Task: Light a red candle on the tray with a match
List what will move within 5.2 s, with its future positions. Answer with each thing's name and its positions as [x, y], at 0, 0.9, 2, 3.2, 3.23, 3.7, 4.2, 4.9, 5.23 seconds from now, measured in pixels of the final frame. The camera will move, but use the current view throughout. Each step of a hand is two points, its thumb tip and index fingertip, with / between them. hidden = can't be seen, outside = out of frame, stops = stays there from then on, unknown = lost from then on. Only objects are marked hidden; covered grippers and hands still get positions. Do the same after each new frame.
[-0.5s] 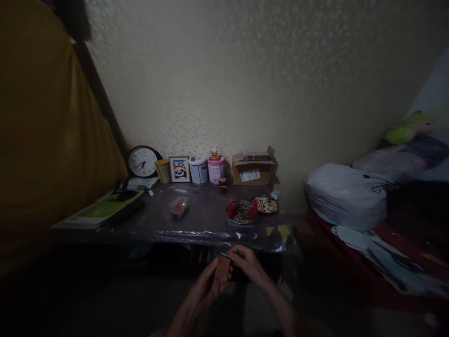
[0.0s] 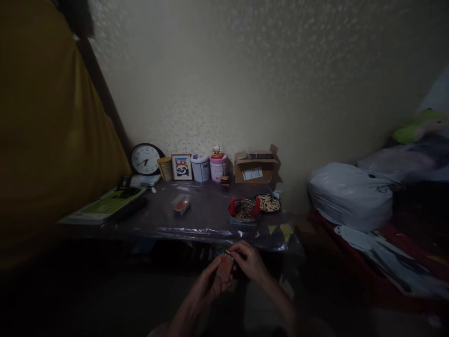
small reddish-brown matchbox: [225, 267] [224, 276] [224, 277] [224, 279] [224, 280] [223, 278] [224, 278] [223, 273] [222, 265]
wooden matchstick: hidden hidden hidden hidden hidden hidden hidden [232, 260] [232, 249]
left hand: [222, 257]/[230, 257] [224, 265]/[231, 265] [225, 266]/[231, 270] [224, 266]/[233, 272] [224, 266]/[233, 272] [223, 267]/[230, 273] [224, 265]/[232, 274] [222, 263]/[231, 259] [218, 257]/[224, 248]
right hand: [232, 252]/[230, 253] [235, 266]/[232, 268] [234, 269]/[230, 269] [235, 271]/[231, 274] [235, 271]/[232, 274] [233, 271]/[230, 273] [233, 270]/[231, 274] [239, 262]/[235, 264] [238, 250]/[235, 251]

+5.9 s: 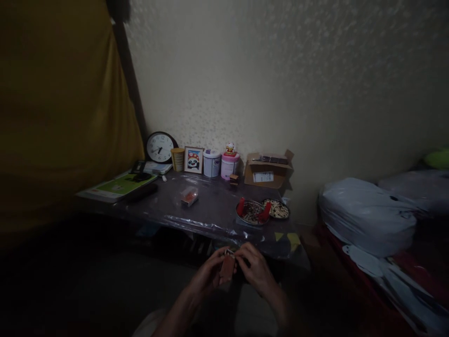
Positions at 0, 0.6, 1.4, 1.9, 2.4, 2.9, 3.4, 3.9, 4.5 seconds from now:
small reddish-brown matchbox: [227, 267] [226, 261] [225, 259] [229, 255] [225, 254] [227, 254] [224, 246] [214, 252] [192, 267]
wooden matchstick: [237, 248] [237, 246] hidden hidden [234, 248] [234, 249] [238, 236] [255, 230] [261, 219]
left hand: [225, 258]/[229, 250] [221, 254]/[226, 245] [220, 254]/[226, 248] [226, 258]/[226, 247] [220, 251]/[223, 248] [223, 253]/[225, 250] [221, 246]/[225, 244] [211, 251]/[218, 249] [189, 267]/[195, 262]
right hand: [238, 257]/[234, 259] [245, 246]/[245, 248] [227, 267]/[228, 248] [232, 260]/[232, 246] [244, 246]/[240, 244] [239, 251]/[235, 249] [247, 241]/[242, 240] [263, 234]/[258, 232] [269, 223]/[265, 224]

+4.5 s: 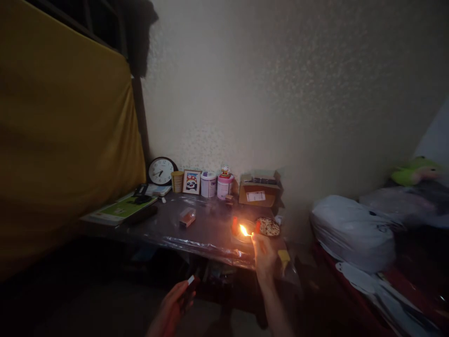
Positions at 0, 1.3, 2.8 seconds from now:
wooden matchstick: [249, 235] [240, 219] [238, 217]
right hand: [256, 238]/[253, 240] [245, 221]/[245, 223] [242, 218]/[241, 220]

